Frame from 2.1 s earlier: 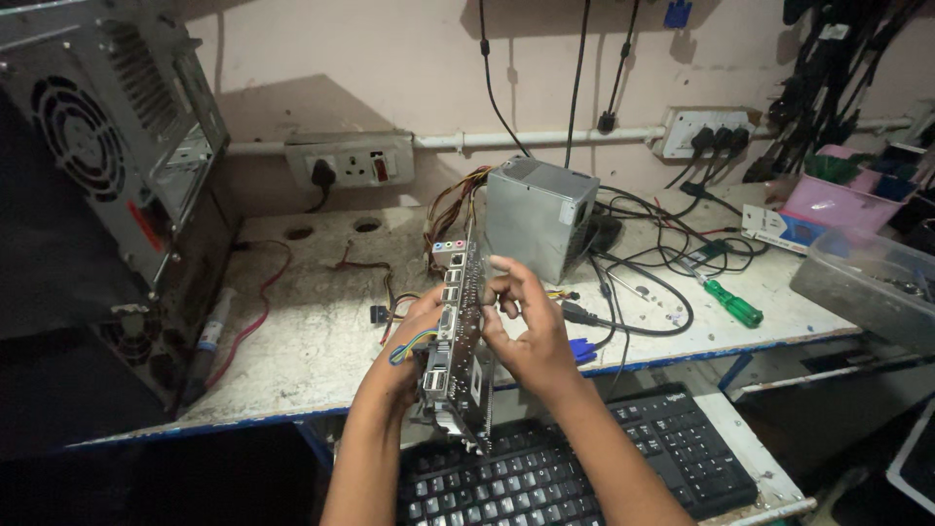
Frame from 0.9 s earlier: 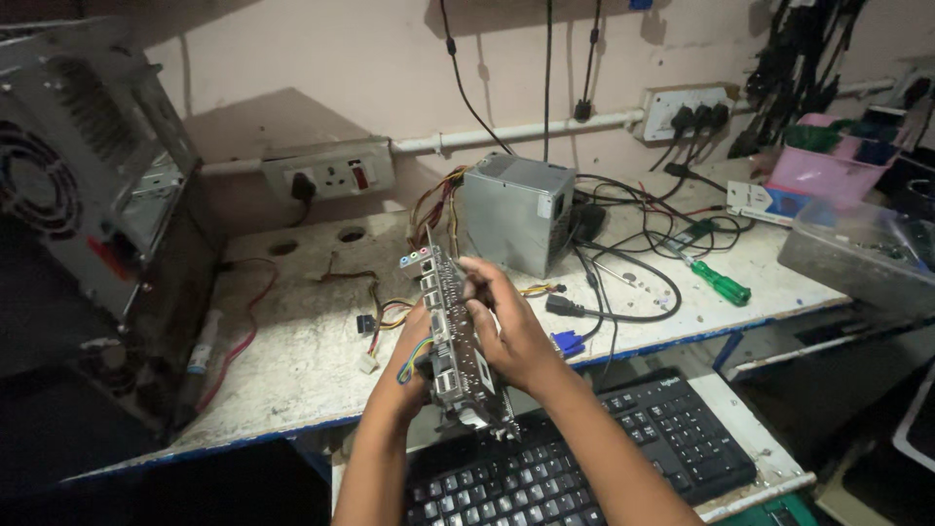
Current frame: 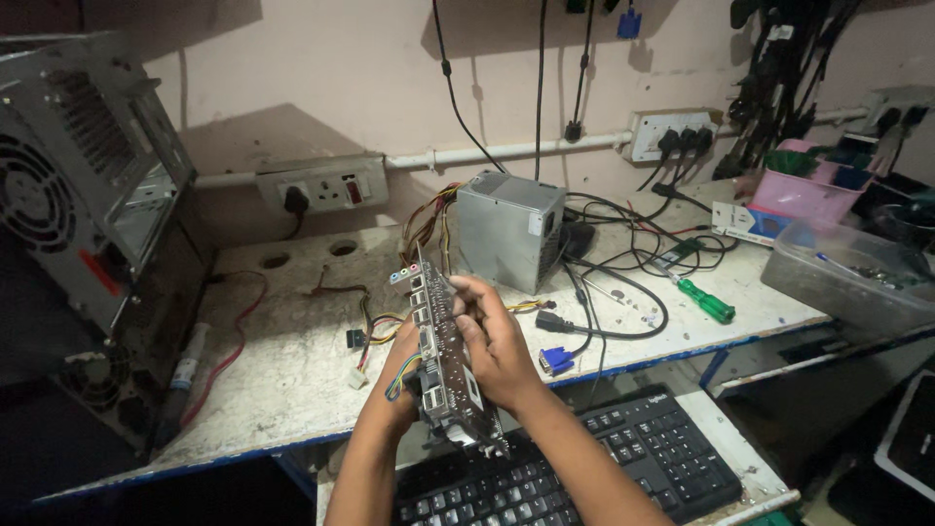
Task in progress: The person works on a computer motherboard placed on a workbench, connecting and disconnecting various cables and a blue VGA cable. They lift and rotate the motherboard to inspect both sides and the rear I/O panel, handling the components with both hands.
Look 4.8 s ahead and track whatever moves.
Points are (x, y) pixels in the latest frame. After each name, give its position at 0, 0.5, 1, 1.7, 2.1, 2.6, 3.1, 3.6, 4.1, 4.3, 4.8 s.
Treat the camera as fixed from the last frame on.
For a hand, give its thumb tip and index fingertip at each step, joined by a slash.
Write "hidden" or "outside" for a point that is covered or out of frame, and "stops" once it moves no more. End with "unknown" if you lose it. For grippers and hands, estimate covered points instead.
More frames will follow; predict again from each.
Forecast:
computer motherboard: (446, 358) (444, 357) (435, 362) (428, 355) (437, 357) (441, 355) (449, 361) (433, 329) (441, 335) stops
left hand: (446, 332)/(459, 313) (440, 324)/(462, 312) (425, 327)/(446, 313) (419, 320)/(437, 322) (425, 318)/(438, 324) (433, 327)/(448, 315) (433, 318)/(433, 298) (421, 308)/(420, 282) (437, 326)/(423, 278) (433, 324)/(424, 281) (439, 322)/(431, 285)
right hand: (460, 319)/(453, 283) (462, 324)/(458, 275) (452, 329)/(446, 280) (455, 317)/(444, 290) (452, 322)/(450, 309) (456, 331)/(453, 312) (465, 311)/(463, 296) (456, 309)/(448, 292) (463, 322)/(462, 307) (466, 327)/(459, 309) (457, 325)/(466, 295)

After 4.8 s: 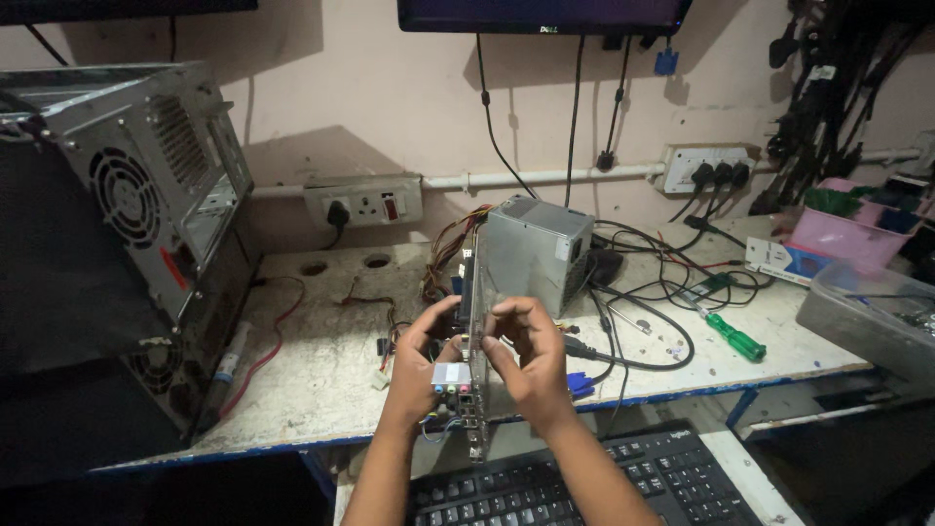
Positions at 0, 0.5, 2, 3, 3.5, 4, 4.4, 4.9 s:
computer motherboard: (473, 351) (467, 354) (486, 346) (492, 342) (458, 352) (447, 348) stops
left hand: (469, 338)/(463, 302) (466, 349)/(459, 301) (486, 347)/(481, 304) (492, 346)/(478, 303) (418, 353)/(430, 339) (424, 332)/(446, 333) stops
right hand: (486, 343)/(497, 314) (496, 323)/(511, 297) (501, 315)/(508, 284) (497, 307)/(487, 286) (505, 312)/(503, 298) (493, 321)/(486, 308) (492, 327)/(482, 314) (494, 333)/(482, 322)

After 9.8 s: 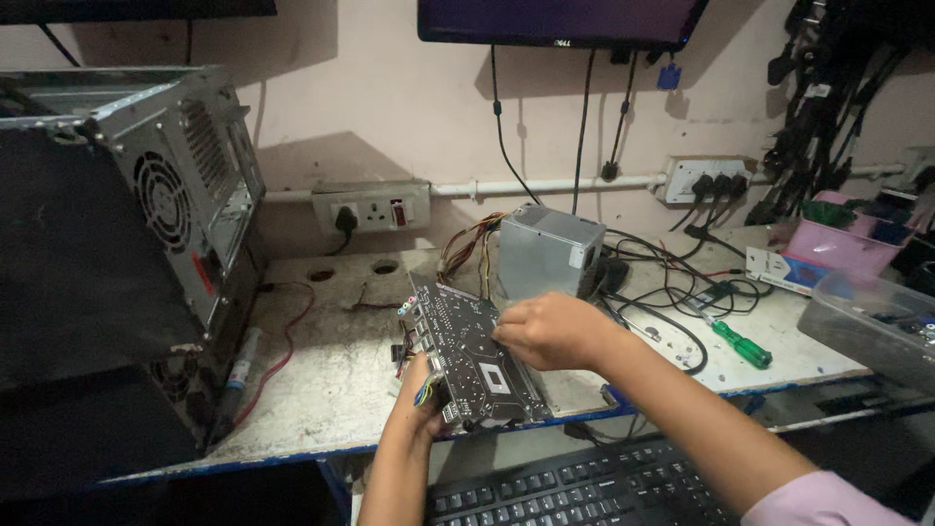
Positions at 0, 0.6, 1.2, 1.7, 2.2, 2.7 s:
computer motherboard: (470, 357) (468, 356) (469, 350) (465, 337) (459, 348) (467, 362)
left hand: (450, 340)/(471, 339) (445, 339)/(467, 337) (447, 327)/(468, 329) (451, 326)/(463, 327) (440, 344)/(439, 322) (436, 346)/(435, 336)
right hand: (511, 345)/(503, 338) (512, 351)/(500, 337) (511, 344)/(502, 328) stops

